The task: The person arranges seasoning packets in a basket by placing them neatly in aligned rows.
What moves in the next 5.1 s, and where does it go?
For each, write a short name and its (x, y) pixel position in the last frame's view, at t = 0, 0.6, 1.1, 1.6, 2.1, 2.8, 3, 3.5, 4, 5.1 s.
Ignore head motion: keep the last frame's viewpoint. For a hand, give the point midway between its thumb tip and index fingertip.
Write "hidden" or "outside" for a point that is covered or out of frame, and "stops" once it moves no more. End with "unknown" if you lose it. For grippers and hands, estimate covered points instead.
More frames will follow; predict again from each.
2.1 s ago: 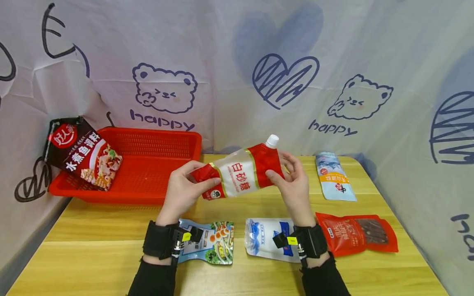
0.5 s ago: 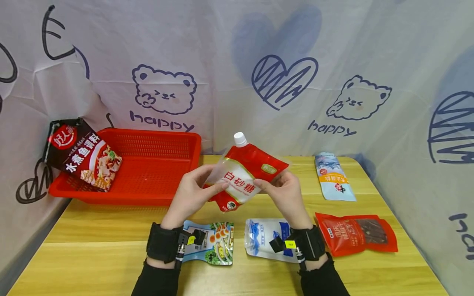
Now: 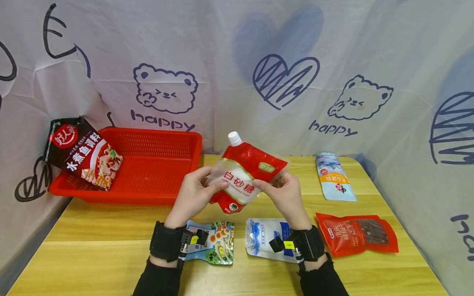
red and white spouted sugar pouch: (243, 175) (240, 167) (240, 170) (235, 184) (228, 193) (215, 178) (202, 166) (162, 137) (132, 137) (108, 157)
left hand: (226, 177) (225, 171) (226, 172) (211, 163) (230, 177) (215, 159) (201, 146) (157, 113) (133, 111) (102, 135)
right hand: (255, 171) (248, 171) (247, 174) (244, 184) (235, 191) (231, 177) (226, 169) (212, 164) (193, 175) (192, 176)

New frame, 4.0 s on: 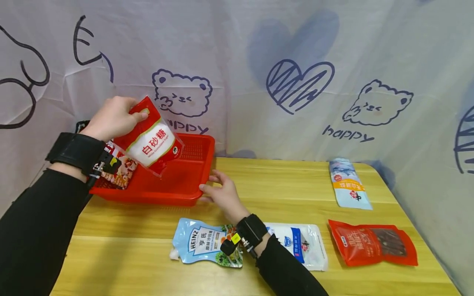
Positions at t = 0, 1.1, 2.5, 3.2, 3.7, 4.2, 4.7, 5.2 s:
red and white spouted sugar pouch: (149, 139) (126, 157) (131, 158) stops
left hand: (151, 114) (122, 136) (136, 113) (184, 170) (194, 194) stops
right hand: (206, 177) (204, 178) (204, 177) (204, 178) (204, 178) (216, 176) (254, 169) (313, 182)

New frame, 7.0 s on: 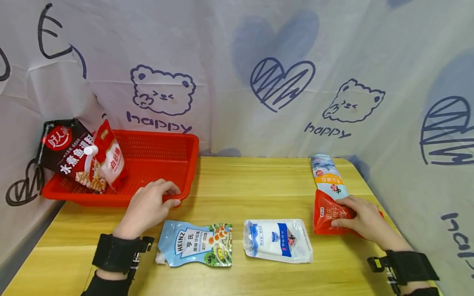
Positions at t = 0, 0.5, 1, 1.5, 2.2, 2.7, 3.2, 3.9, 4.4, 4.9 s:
red dried chili packet: (343, 214) (320, 189) (276, 180) (247, 183) (244, 188) (240, 191) (234, 190) (230, 180) (232, 180) (229, 169)
left hand: (180, 196) (182, 195) (181, 196) (181, 195) (211, 178) (227, 187) (220, 186) (207, 179) (208, 176) (207, 171)
right hand: (325, 209) (305, 188) (269, 178) (242, 182) (236, 188) (230, 193) (237, 183) (255, 169) (254, 174) (253, 170)

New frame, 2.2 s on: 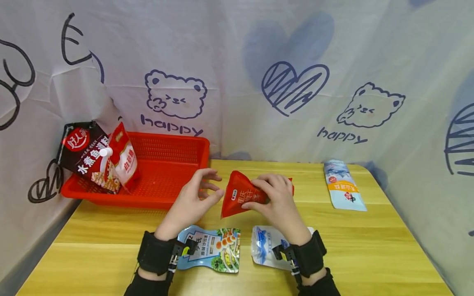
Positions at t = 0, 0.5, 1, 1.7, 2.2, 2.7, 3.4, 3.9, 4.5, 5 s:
red dried chili packet: (253, 193) (249, 197) (243, 195) (239, 185) (241, 185) (238, 173) (234, 183) (238, 192) (234, 197) (220, 186)
left hand: (220, 181) (236, 192) (229, 190) (216, 182) (217, 180) (216, 174) (215, 178) (221, 185) (215, 180) (200, 173)
right hand: (245, 192) (239, 197) (246, 187) (264, 173) (264, 179) (263, 175) (259, 176) (244, 190) (239, 192) (233, 186)

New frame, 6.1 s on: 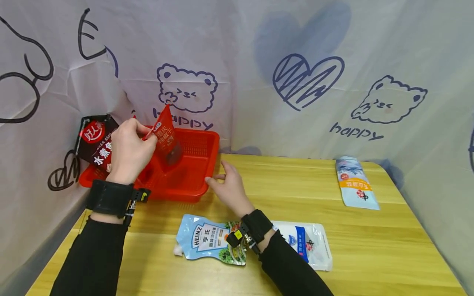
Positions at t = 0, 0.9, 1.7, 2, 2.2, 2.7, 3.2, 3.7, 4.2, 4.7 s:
red dried chili packet: (166, 141) (150, 154) (153, 155) (154, 155) (149, 155) stops
left hand: (154, 133) (142, 145) (147, 140) (147, 133) (153, 133) (182, 171) (194, 190) stops
right hand: (213, 168) (207, 171) (207, 172) (207, 172) (207, 172) (208, 172) (210, 171) (233, 166) (264, 177) (279, 223)

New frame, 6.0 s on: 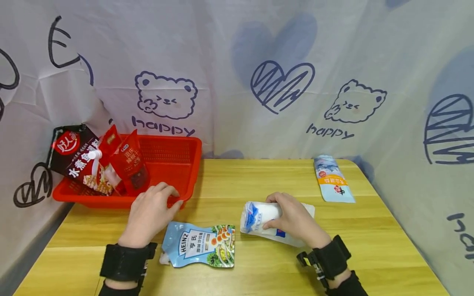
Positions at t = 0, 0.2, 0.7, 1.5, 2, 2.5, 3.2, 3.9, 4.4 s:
white and blue salt packet: (276, 222) (270, 214) (251, 204) (239, 200) (238, 177) (244, 180) (242, 184) (235, 195) (234, 186)
left hand: (182, 198) (186, 195) (221, 193) (217, 191) (209, 179) (212, 181) (214, 185) (219, 196) (214, 190)
right hand: (261, 211) (257, 205) (241, 199) (248, 177) (262, 166) (251, 177) (248, 181) (239, 191) (244, 177)

